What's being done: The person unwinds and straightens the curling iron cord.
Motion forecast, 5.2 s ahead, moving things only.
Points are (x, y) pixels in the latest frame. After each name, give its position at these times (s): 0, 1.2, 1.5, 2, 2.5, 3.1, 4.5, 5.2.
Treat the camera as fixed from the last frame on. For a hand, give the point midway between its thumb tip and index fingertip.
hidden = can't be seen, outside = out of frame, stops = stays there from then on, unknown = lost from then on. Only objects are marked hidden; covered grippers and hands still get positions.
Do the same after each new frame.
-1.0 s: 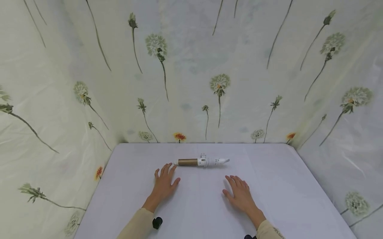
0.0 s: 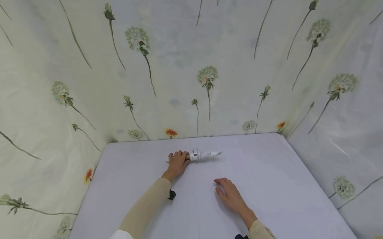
right hand: (221, 182) (217, 181) (210, 171) (206, 159) (207, 160) (208, 163) (208, 173) (209, 165)

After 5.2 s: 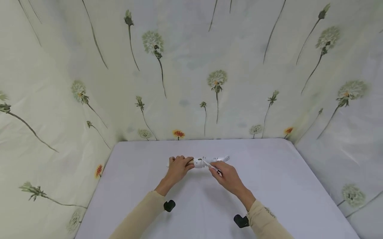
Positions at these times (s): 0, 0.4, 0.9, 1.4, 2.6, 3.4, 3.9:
white and gold curling iron with cord: (199, 163) (199, 163) (200, 170) (199, 174) (198, 173) (197, 167) (197, 167)
left hand: (202, 160) (201, 161) (202, 166) (201, 170) (201, 171) (200, 166) (201, 166)
right hand: (217, 166) (219, 156) (223, 149) (225, 150) (228, 167) (221, 175) (220, 176)

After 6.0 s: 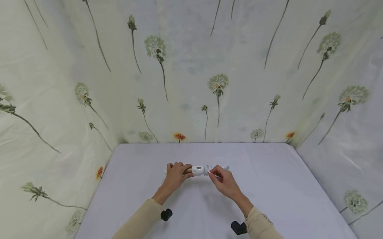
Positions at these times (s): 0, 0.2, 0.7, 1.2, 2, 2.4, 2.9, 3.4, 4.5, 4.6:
white and gold curling iron with cord: (197, 171) (198, 172) (198, 175) (198, 179) (196, 178) (196, 177) (197, 176) (196, 172) stops
right hand: (216, 173) (217, 170) (220, 163) (223, 157) (226, 162) (224, 170) (223, 176) (211, 181) stops

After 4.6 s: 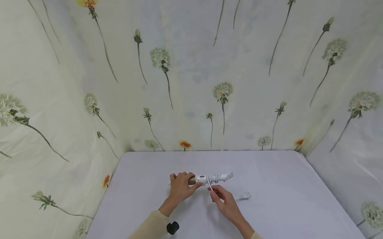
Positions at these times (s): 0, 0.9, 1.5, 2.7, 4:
white and gold curling iron with cord: (201, 179) (201, 182) (200, 185) (203, 190) (201, 183)
left hand: (206, 178) (205, 181) (204, 183) (207, 186) (206, 181)
right hand: (216, 187) (220, 179) (222, 173) (223, 183) (221, 192)

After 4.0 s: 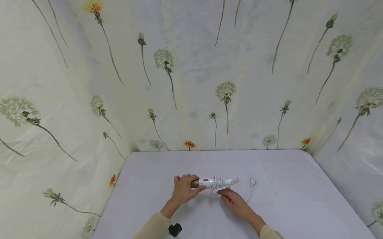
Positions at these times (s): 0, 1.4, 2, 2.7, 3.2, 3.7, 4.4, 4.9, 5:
white and gold curling iron with cord: (205, 183) (205, 182) (205, 183) (204, 186) (203, 187) (204, 190) (204, 191) (205, 188) (205, 187)
right hand: (225, 191) (224, 197) (225, 194) (227, 189) (228, 182) (230, 178) (234, 180) (237, 187) (237, 189)

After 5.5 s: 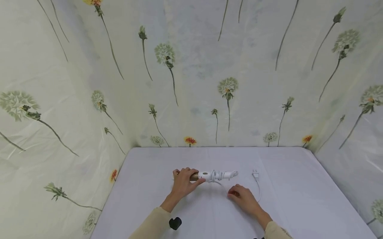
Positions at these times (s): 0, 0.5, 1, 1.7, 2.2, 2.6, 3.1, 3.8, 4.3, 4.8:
white and gold curling iron with cord: (205, 177) (205, 177) (206, 177) (206, 175) (205, 175) (204, 176) (204, 175) (203, 180) (203, 183) (205, 185)
left hand: (209, 174) (209, 175) (210, 175) (210, 173) (210, 174) (209, 174) (209, 174) (208, 177) (207, 180) (209, 182)
right hand: (233, 191) (232, 196) (226, 188) (223, 190) (223, 191) (221, 188) (224, 182) (225, 174) (228, 172) (233, 172)

